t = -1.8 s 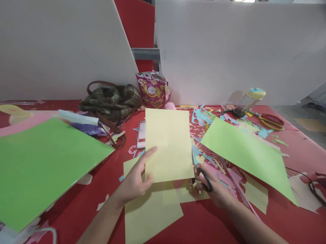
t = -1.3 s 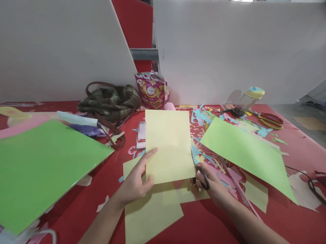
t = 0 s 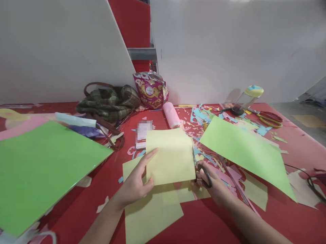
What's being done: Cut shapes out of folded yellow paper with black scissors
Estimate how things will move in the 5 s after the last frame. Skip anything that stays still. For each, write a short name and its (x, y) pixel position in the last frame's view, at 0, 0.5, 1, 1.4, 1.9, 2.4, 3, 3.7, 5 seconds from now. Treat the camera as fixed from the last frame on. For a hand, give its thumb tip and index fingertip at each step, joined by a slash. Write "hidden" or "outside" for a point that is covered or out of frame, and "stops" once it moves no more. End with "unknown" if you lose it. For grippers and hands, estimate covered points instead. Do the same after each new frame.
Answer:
yellow paper sheet: (170, 157) (172, 163) (173, 158) (173, 157) (172, 156) (171, 155) (173, 157) (174, 158) (168, 156)
left hand: (153, 176)/(156, 150) (158, 174)/(161, 159) (158, 170)/(159, 154) (157, 171)/(158, 154) (156, 171)/(158, 153) (155, 169)/(156, 152) (155, 171)/(158, 154) (157, 172)/(160, 155) (147, 164)/(153, 158)

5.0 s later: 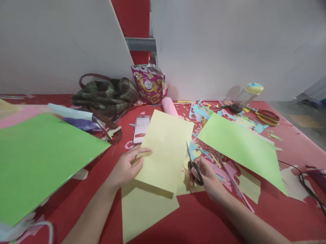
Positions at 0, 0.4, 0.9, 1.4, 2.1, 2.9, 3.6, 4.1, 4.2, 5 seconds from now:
black scissors: (193, 167) (193, 166) (191, 168) (193, 167) (191, 169) (188, 173) stops
yellow paper sheet: (165, 150) (166, 150) (167, 152) (171, 147) (166, 142) (163, 140) (165, 143) (164, 142) (164, 142) (167, 146)
left hand: (144, 158)/(150, 152) (141, 148)/(140, 140) (163, 164)/(162, 153) (163, 166)/(164, 162) (155, 159)/(156, 160) (147, 152)/(147, 156) (149, 154)/(150, 156) (148, 154)/(149, 157) (148, 154)/(149, 155) (150, 154)/(151, 152)
right hand: (192, 167)/(197, 169) (192, 165)/(196, 170) (189, 166)/(192, 172) (193, 168)/(191, 171) (191, 168)/(194, 172) (186, 174)/(193, 176) (188, 174)/(192, 177) (187, 174)/(194, 175) (188, 175)/(193, 176) (191, 172)/(188, 180)

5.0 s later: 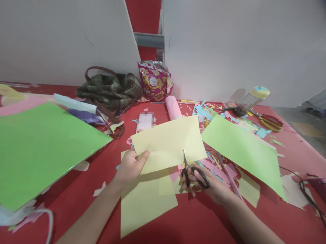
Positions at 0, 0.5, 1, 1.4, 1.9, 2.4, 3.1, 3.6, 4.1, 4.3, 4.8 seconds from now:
black scissors: (190, 171) (190, 172) (189, 172) (190, 175) (192, 172) (191, 171) (190, 172) (185, 176) (187, 179) (189, 179) (184, 178)
yellow paper sheet: (169, 144) (170, 146) (170, 146) (169, 147) (173, 151) (171, 147) (171, 146) (175, 151) (171, 148) (184, 141) (178, 147)
left hand: (152, 151)/(152, 149) (152, 151)/(152, 149) (152, 151)/(152, 150) (150, 152)/(151, 151) (154, 156)/(154, 159) (153, 154)/(153, 162) (150, 150)/(153, 143) (170, 160)/(177, 169) (173, 162)/(175, 164) (173, 159)/(175, 167) (172, 159)/(171, 154)
right hand: (192, 172)/(189, 180) (194, 170)/(190, 179) (192, 171)/(188, 180) (191, 175)/(191, 186) (193, 173)/(192, 182) (192, 171)/(188, 177) (189, 172)/(191, 177) (182, 176)/(186, 181) (187, 187)/(189, 185) (190, 186)/(188, 184) (188, 173)/(182, 183)

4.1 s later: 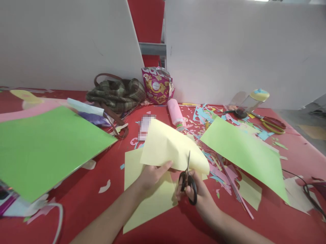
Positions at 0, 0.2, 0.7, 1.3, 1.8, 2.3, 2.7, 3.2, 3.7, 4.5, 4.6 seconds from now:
black scissors: (187, 178) (189, 178) (184, 177) (185, 175) (184, 178) (184, 181) (183, 185) (186, 191) (186, 191) (182, 186) (182, 186)
yellow paper sheet: (172, 148) (184, 142) (179, 147) (179, 146) (179, 145) (180, 147) (183, 149) (186, 153) (181, 160) stops
left hand: (173, 161)/(176, 163) (174, 159)/(176, 166) (173, 159)/(172, 154) (172, 161)/(175, 163) (169, 160)/(172, 155) (164, 156)/(165, 160) (163, 154)/(165, 151) (163, 155)/(167, 152) (165, 158)/(168, 158) stops
right hand: (186, 185)/(188, 183) (189, 184)/(188, 182) (188, 172)/(182, 182) (187, 174)/(182, 180) (186, 179)/(184, 184) (185, 183)/(187, 188) (183, 187)/(188, 192) (187, 195)/(188, 201) (188, 185)/(187, 201) (183, 186)/(183, 196) (183, 186)/(184, 196)

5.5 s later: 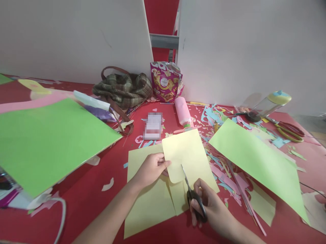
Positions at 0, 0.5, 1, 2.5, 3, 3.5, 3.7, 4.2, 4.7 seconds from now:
black scissors: (192, 195) (192, 190) (191, 186) (192, 189) (193, 184) (193, 182) stops
yellow paper sheet: (190, 165) (189, 166) (190, 169) (191, 170) (191, 173) (192, 173) (191, 174) (191, 175) (192, 177)
left hand: (173, 162)/(177, 160) (173, 163)/(177, 162) (174, 166)/(173, 170) (176, 165)/(179, 162) (178, 169)/(177, 170) (180, 171)/(177, 172) (180, 170)/(181, 168) stops
right hand: (190, 196)/(199, 198) (196, 194)/(196, 197) (194, 189)/(192, 192) (190, 190)/(197, 190) (193, 184)/(194, 186) (189, 181)/(192, 184) (189, 181)/(192, 184) (189, 182)/(195, 183) (192, 180)/(192, 180)

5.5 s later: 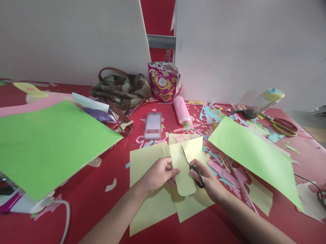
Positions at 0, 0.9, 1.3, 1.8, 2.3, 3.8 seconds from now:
black scissors: (193, 169) (192, 170) (192, 165) (190, 163) (198, 163) (218, 163)
yellow paper sheet: (195, 178) (196, 180) (197, 182) (198, 183) (195, 188) (195, 188)
rounded yellow paper cutout: (182, 171) (182, 171) (183, 173) (184, 173) (176, 156) (197, 160)
left hand: (184, 171)/(183, 169) (184, 170)/(185, 167) (185, 172)/(185, 171) (186, 173)/(185, 171) (178, 159)/(175, 159) (183, 146)/(187, 143)
right hand: (190, 170)/(193, 174) (191, 170)/(194, 170) (192, 164)/(193, 167) (189, 163)/(192, 166) (192, 168)/(198, 163) (215, 168)/(221, 165)

